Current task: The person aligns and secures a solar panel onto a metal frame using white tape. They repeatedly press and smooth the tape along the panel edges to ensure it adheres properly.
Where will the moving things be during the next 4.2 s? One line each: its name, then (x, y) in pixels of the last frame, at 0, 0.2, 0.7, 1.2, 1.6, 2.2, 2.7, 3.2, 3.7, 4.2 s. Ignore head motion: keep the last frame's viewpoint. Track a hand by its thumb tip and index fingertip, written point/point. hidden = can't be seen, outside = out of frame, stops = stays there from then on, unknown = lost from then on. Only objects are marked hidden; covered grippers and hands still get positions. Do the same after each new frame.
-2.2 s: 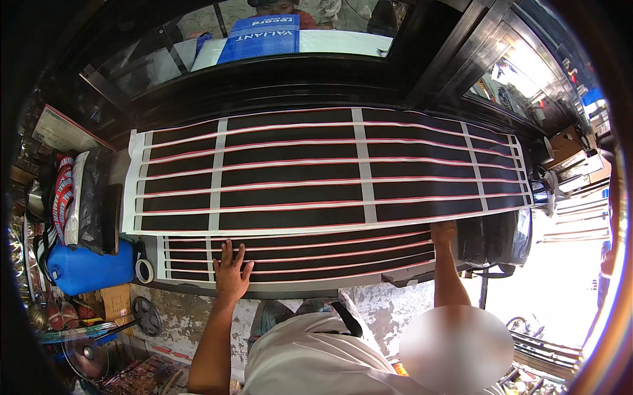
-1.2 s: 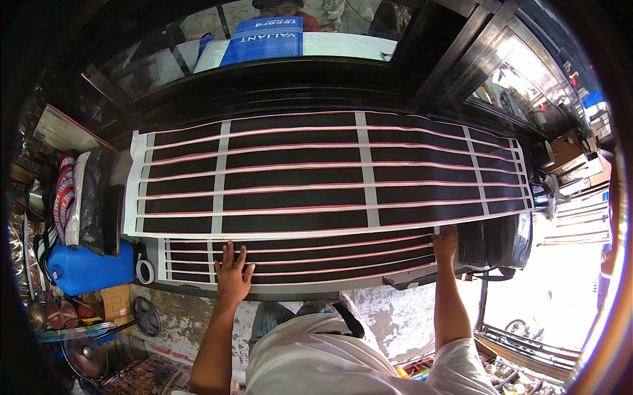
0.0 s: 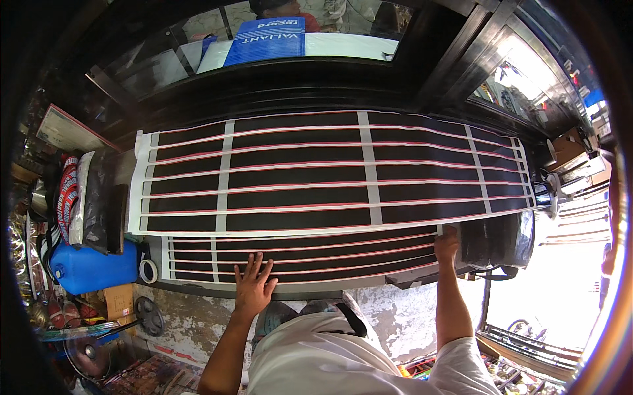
left hand: (276, 282)/(271, 261) (276, 282)/(271, 261) (276, 282)/(270, 262) (281, 267)/(272, 247) (272, 263)/(263, 244) (303, 262)/(294, 239) (307, 260)/(296, 237) (296, 255)/(284, 237) (233, 243)/(225, 229) (232, 245)/(226, 233)
right hand: (440, 237)/(447, 226) (437, 237)/(445, 226) (437, 237)/(444, 227) (401, 242)/(403, 234) (417, 233)/(420, 229) (430, 216)/(437, 214) (429, 218)/(440, 217) (430, 214)/(438, 208) (434, 207)/(441, 199) (435, 207)/(442, 199)

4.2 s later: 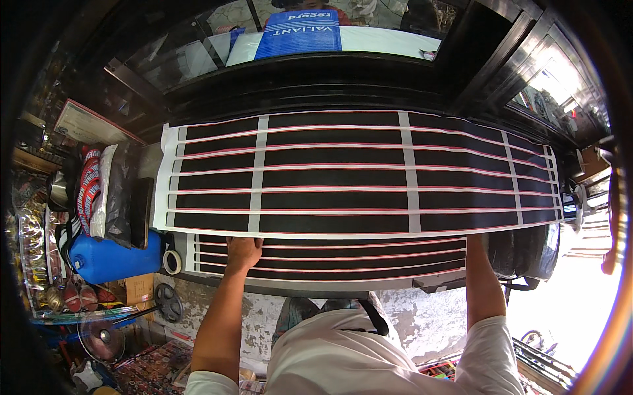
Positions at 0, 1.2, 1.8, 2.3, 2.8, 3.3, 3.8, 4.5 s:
roll of white masking tape: (172, 262) (172, 262) (172, 262) (172, 262) (172, 262) (172, 262) (179, 260) (203, 305)
left hand: (259, 240)/(254, 227) (257, 240)/(250, 231) (264, 242)/(261, 230) (307, 261)/(297, 240) (289, 281)/(276, 260) (250, 301)/(235, 287) (183, 262)/(193, 269) (225, 313)/(225, 308)
right hand: (464, 210)/(472, 202) (466, 209)/(472, 200) (453, 217)/(459, 206) (346, 242)/(345, 229) (342, 240)/(344, 229) (329, 250)/(330, 235) (320, 319)/(321, 306) (295, 328)/(297, 316)

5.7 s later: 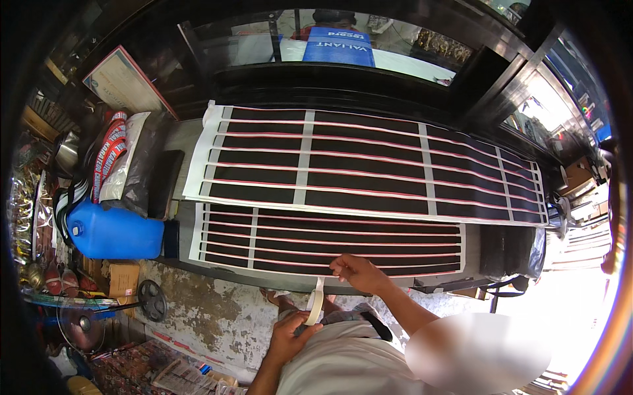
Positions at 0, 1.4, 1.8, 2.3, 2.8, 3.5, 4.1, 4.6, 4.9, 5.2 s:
roll of white masking tape: (315, 307) (318, 281) (316, 280) (315, 280) (333, 283) (329, 280) (327, 279) (325, 299) stops
left hand: (320, 327)/(314, 321) (327, 300)/(331, 298) (328, 300)/(330, 299) (327, 299)/(330, 297) (343, 307)/(349, 302) (336, 301)/(342, 297) (333, 300)/(340, 297) (325, 286)/(328, 310) (328, 291)/(327, 308) (329, 296)/(324, 293)
right hand: (335, 272)/(331, 268) (337, 207)/(336, 192) (332, 206)/(330, 191) (330, 208)/(333, 189) (344, 207)/(350, 189) (333, 207)/(337, 190) unknown

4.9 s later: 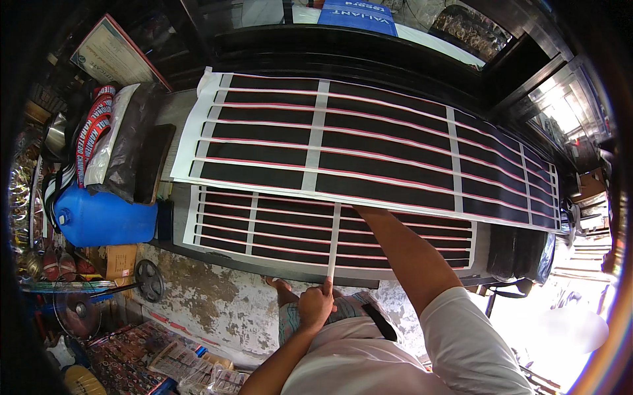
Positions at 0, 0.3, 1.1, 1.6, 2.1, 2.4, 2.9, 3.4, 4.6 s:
roll of white masking tape: (328, 293) (328, 292) (328, 288) (327, 293) (328, 297) (337, 289) (295, 320) (219, 282) (168, 223)
left hand: (331, 280)/(329, 298) (331, 285)/(326, 281) (331, 277)/(322, 285) (334, 280)/(329, 275) (336, 280)/(332, 276) (354, 291)/(351, 288) (286, 320)/(292, 316) (223, 286)/(226, 287) (278, 280)/(270, 256)

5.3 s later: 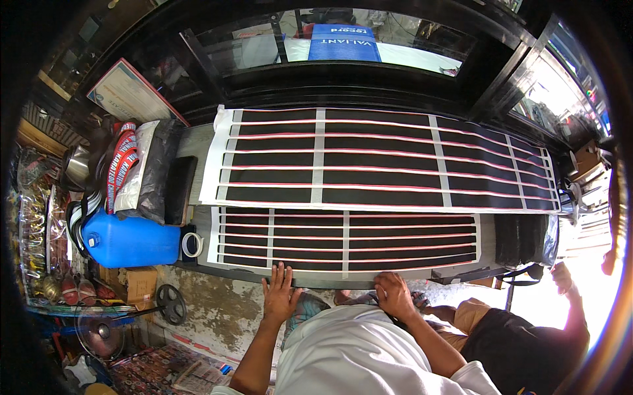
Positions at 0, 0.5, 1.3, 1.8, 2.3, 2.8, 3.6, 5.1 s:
left hand: (302, 290)/(288, 267) (322, 294)/(308, 269) (340, 279)/(337, 264) (337, 270)/(338, 262) (337, 270)/(339, 263) (337, 271)/(341, 263) (325, 270)/(325, 263) (341, 282)/(336, 266)
right hand: (379, 287)/(377, 281) (378, 287)/(376, 280) (356, 269)/(353, 262) (357, 269)/(353, 263) (356, 269)/(353, 262) (355, 270)/(352, 263) (359, 270)/(354, 263) (359, 285)/(355, 273)

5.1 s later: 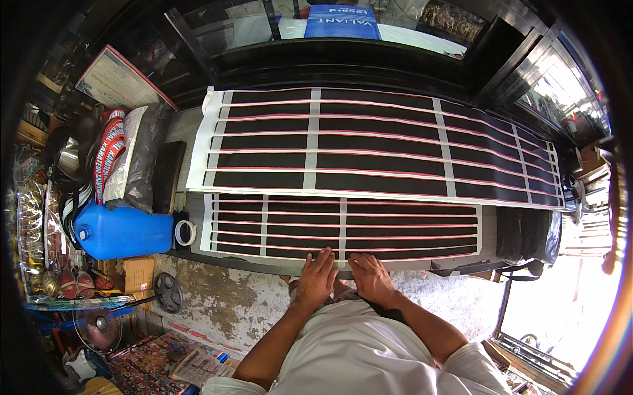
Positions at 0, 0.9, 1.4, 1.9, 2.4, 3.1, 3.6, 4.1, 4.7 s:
left hand: (337, 271)/(332, 255) (342, 261)/(342, 251) (343, 261)/(342, 250) (282, 259)/(271, 246) (292, 263)/(276, 243) (309, 259)/(292, 239) (302, 262)/(282, 239) (335, 267)/(317, 241) (347, 268)/(334, 242)
right hand: (356, 275)/(351, 262) (358, 277)/(353, 260) (353, 282)/(352, 259) (371, 270)/(368, 256) (382, 266)/(378, 255) (382, 267)/(378, 255) (382, 268)/(378, 256) (381, 268)/(377, 257) (356, 251)/(356, 239)

